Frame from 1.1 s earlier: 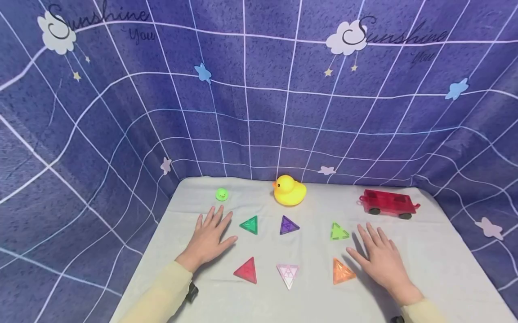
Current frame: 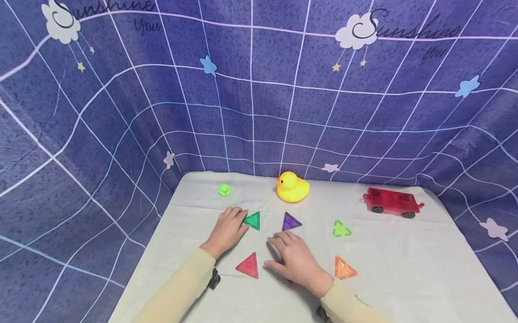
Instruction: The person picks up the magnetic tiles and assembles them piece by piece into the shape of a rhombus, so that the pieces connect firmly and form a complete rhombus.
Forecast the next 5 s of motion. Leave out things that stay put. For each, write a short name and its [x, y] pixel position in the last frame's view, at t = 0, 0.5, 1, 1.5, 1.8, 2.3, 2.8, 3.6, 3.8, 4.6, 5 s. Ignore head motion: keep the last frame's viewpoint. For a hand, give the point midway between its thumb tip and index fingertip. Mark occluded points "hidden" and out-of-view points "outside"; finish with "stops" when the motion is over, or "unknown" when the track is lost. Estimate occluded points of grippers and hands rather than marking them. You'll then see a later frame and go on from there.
red triangular magnetic tile: [249, 266] [249, 266] [247, 265] [248, 261] [250, 256] [251, 244] [252, 236] [253, 227] stops
left hand: [243, 218] [245, 219] [246, 220] [244, 221] [241, 222] [239, 225] [240, 224] [240, 224] [240, 225] [238, 230] [238, 230]
right hand: [262, 251] [243, 269] [243, 268] [246, 263] [247, 258] [250, 247] [249, 238] [250, 230] [250, 230] [251, 230] [270, 219]

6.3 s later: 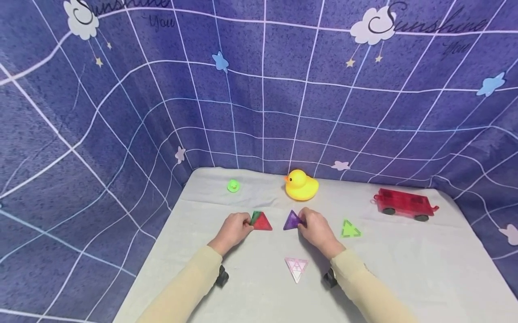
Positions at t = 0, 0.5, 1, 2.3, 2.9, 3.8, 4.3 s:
purple triangular magnetic tile: [292, 221] [287, 223] [281, 222] [265, 218] stops
right hand: [294, 223] [288, 228] [281, 229] [263, 225] stops

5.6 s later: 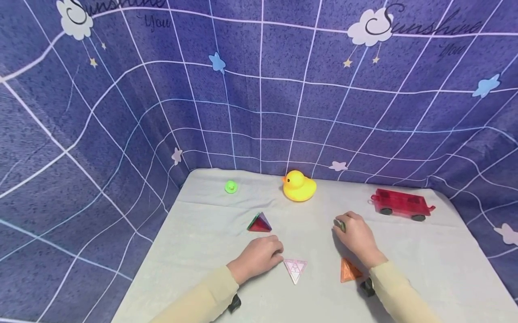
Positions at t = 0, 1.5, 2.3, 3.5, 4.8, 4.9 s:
pink triangular magnetic tile: [295, 268] [293, 267] [292, 253] [294, 234] [297, 227] [296, 227]
lime green triangular magnetic tile: [341, 225] [347, 231] [338, 233] [316, 233] [303, 233] [302, 233]
left hand: [276, 255] [283, 264] [280, 253] [281, 240] [287, 234] [288, 235]
right hand: [330, 223] [341, 230] [330, 232] [309, 231] [294, 233] [295, 233]

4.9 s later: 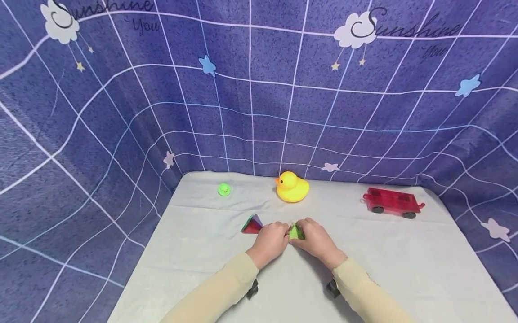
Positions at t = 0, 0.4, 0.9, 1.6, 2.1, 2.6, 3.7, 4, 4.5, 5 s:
orange triangular magnetic tile: [341, 272] [341, 272] [341, 272] [341, 272] [342, 268] [342, 268] [331, 253] [327, 248] [320, 240] [321, 238]
right hand: [288, 234] [289, 235] [291, 235] [321, 246] [332, 262] [333, 267] [322, 251] [319, 246] [317, 238] [320, 240]

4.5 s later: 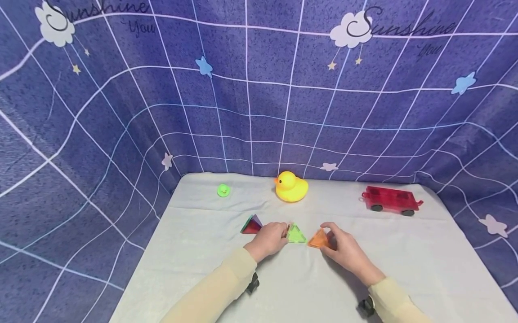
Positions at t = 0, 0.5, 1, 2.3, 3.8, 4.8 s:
orange triangular magnetic tile: [319, 240] [320, 238] [318, 235] [303, 229] stops
left hand: [279, 239] [280, 239] [279, 238] [280, 238] [281, 240] [246, 214]
right hand: [317, 238] [320, 239] [318, 237] [298, 238] [297, 239] [290, 228]

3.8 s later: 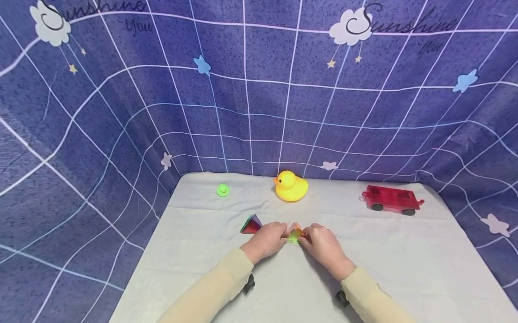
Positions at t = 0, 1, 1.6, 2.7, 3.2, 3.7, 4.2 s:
dark green triangular magnetic tile: [246, 223] [246, 223] [248, 225] [252, 229] [261, 230] [267, 231] [268, 232]
red triangular magnetic tile: [251, 229] [252, 228] [255, 229] [260, 227] [268, 229] [274, 229] [276, 230]
purple triangular magnetic tile: [257, 220] [257, 222] [258, 223] [257, 220] [265, 221] [271, 222] [272, 223]
lime green triangular magnetic tile: [293, 238] [294, 238] [295, 237] [294, 234] [287, 233] [281, 232] [280, 232]
orange triangular magnetic tile: [298, 231] [300, 232] [303, 234] [302, 235] [293, 234] [288, 233] [287, 233]
left hand: [280, 239] [246, 214] [244, 220] [246, 226] [254, 227] [260, 229] [261, 229]
right hand: [297, 238] [290, 227] [298, 231] [298, 233] [289, 232] [284, 231] [283, 231]

